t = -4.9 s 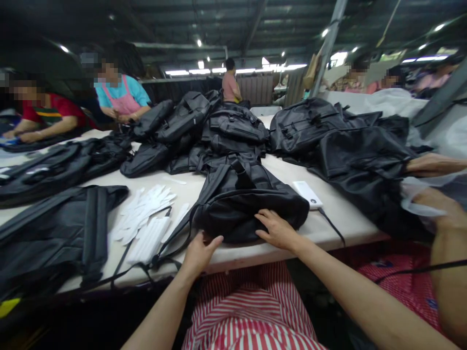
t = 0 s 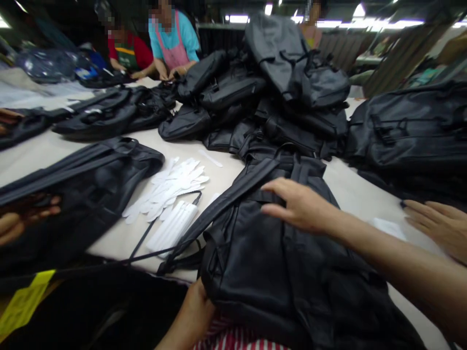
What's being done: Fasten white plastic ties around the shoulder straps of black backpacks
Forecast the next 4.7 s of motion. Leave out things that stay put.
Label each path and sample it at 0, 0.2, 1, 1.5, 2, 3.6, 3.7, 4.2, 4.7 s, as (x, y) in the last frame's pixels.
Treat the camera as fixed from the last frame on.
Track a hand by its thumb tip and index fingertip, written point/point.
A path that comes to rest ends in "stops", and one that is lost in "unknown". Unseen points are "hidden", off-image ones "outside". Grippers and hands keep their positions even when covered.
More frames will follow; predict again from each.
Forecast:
black backpack: (281, 248) (280, 241) (284, 270) (299, 266) (297, 257) (293, 267) stops
left hand: (225, 289)/(228, 287) (220, 293)/(227, 286) (253, 283)/(253, 268) (286, 316)/(293, 282) (286, 285)/(288, 276) (276, 337)/(287, 318) (271, 319)/(284, 304) outside (278, 318)/(278, 284)
right hand: (268, 211)/(264, 192) (248, 339)/(241, 275) (304, 292)/(301, 268) outside/(365, 314) (358, 304)/(359, 291) outside/(323, 336) outside/(319, 343) outside/(304, 347) (345, 349)/(343, 316)

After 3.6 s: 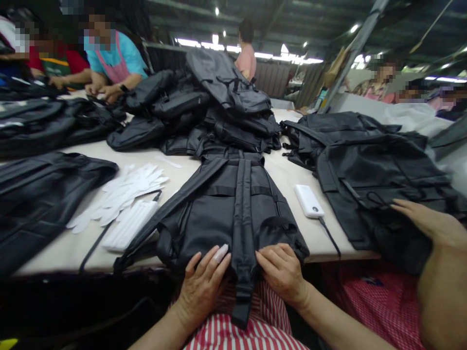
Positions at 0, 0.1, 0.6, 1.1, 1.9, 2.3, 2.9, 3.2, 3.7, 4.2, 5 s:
black backpack: (233, 219) (233, 219) (236, 225) (234, 221) (230, 228) (227, 229) (226, 237) (231, 241) (234, 234) (224, 227) (222, 229)
left hand: (226, 270)/(230, 252) (222, 261)/(229, 245) (220, 290)/(229, 282) (228, 260)/(227, 238) (144, 247)/(143, 230) (143, 235)/(149, 231) (169, 165)/(173, 145) (223, 170)/(223, 159) (194, 176)/(211, 187) (153, 190)/(164, 199) (171, 189)/(177, 195)
right hand: (263, 258)/(253, 253) (261, 264)/(251, 259) (264, 286)/(253, 279) (261, 250)/(255, 229) (239, 242)/(236, 229) (219, 244)/(213, 232) (199, 219)/(198, 199) (223, 209)/(215, 207) (205, 228)/(188, 214) (165, 256)/(146, 245) (194, 229)/(198, 234)

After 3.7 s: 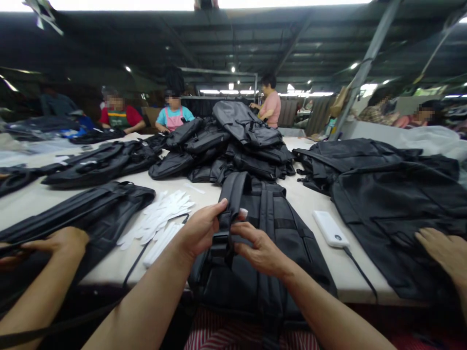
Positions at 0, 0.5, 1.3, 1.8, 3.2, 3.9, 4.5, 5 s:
black backpack: (261, 253) (252, 246) (250, 248) (257, 248) (251, 254) (250, 253) (249, 256) (256, 256)
left hand: (228, 203)/(241, 212) (196, 213)/(203, 221) (209, 213)/(212, 218) (230, 220)/(233, 218) (218, 210)/(223, 219) (219, 235)/(221, 240) (212, 233)/(215, 242) (209, 232)/(212, 237)
right hand: (236, 247)/(223, 234) (206, 268)/(192, 258) (228, 247)/(230, 252) (234, 249)/(235, 254) (215, 215)/(226, 230) (236, 189)/(235, 200) (229, 153)/(229, 158) (268, 214)/(268, 219)

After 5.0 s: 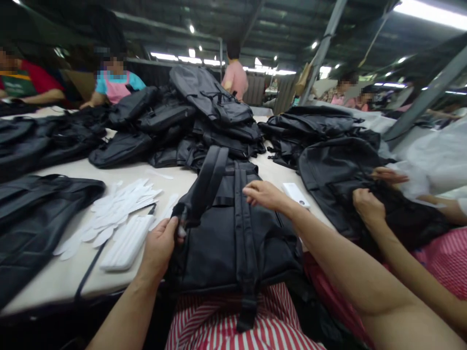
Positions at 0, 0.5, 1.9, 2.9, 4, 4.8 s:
black backpack: (233, 233) (233, 231) (245, 229) (244, 223) (248, 220) (230, 223)
left hand: (179, 219)/(183, 224) (178, 228)/(175, 211) (265, 199)/(271, 198) (293, 207)/(295, 211) unknown
right hand: (242, 191)/(243, 197) (244, 249)/(248, 222) (267, 192)/(257, 193) (286, 177)/(278, 178) (282, 184)/(278, 190) (292, 237)/(291, 232)

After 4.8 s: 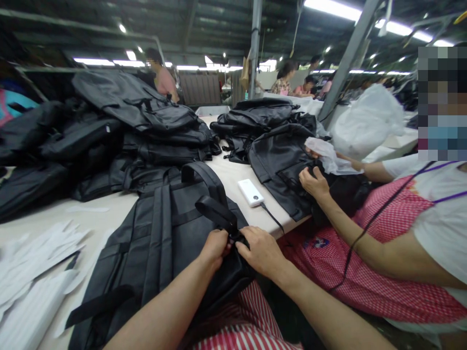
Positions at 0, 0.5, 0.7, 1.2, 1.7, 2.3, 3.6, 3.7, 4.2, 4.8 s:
black backpack: (168, 253) (168, 250) (173, 258) (167, 263) (162, 276) (131, 287) (115, 289) (119, 285) (132, 273) (164, 264)
left hand: (232, 231)/(232, 236) (216, 216)/(214, 223) (182, 187)/(180, 194) (100, 303)/(104, 294) (89, 330)/(86, 304) (97, 330)/(124, 283) outside/(16, 266) outside/(33, 268) outside/(22, 263) (90, 313)/(115, 302)
right hand: (239, 244)/(240, 238) (244, 244)/(242, 247) (241, 246)/(236, 248) (231, 248)/(233, 227) (183, 266)/(186, 245) (125, 246)/(130, 231) (9, 331)/(9, 328) outside outside (145, 246)/(137, 254)

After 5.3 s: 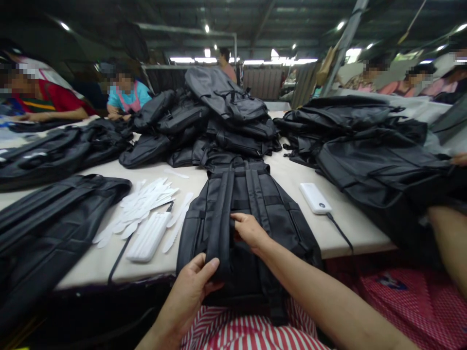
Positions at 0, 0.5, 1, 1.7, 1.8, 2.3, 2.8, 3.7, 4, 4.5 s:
black backpack: (244, 233) (246, 233) (246, 234) (245, 234) (244, 236) (240, 229) (230, 223) (230, 236) (232, 234) (239, 233)
white plastic tie: hidden hidden hidden (183, 208) (183, 208) (183, 208) (183, 208) (243, 213) (247, 225) (266, 246)
left hand: (221, 260)/(222, 259) (229, 266)/(228, 265) (225, 251)/(234, 248) (226, 247)/(234, 246) (227, 248)/(234, 243) (227, 253)/(233, 249) (228, 253)/(232, 257) (224, 250)/(232, 245) (228, 251)/(232, 245) (226, 249)/(232, 249)
right hand: (226, 224)/(221, 222) (231, 224)/(231, 225) (229, 232)/(229, 231) (227, 231)/(227, 232) (227, 231)/(227, 232) (230, 236)/(230, 239) (182, 197)/(184, 189) (267, 207)/(259, 206) (280, 215)/(277, 207) (259, 231)/(255, 221)

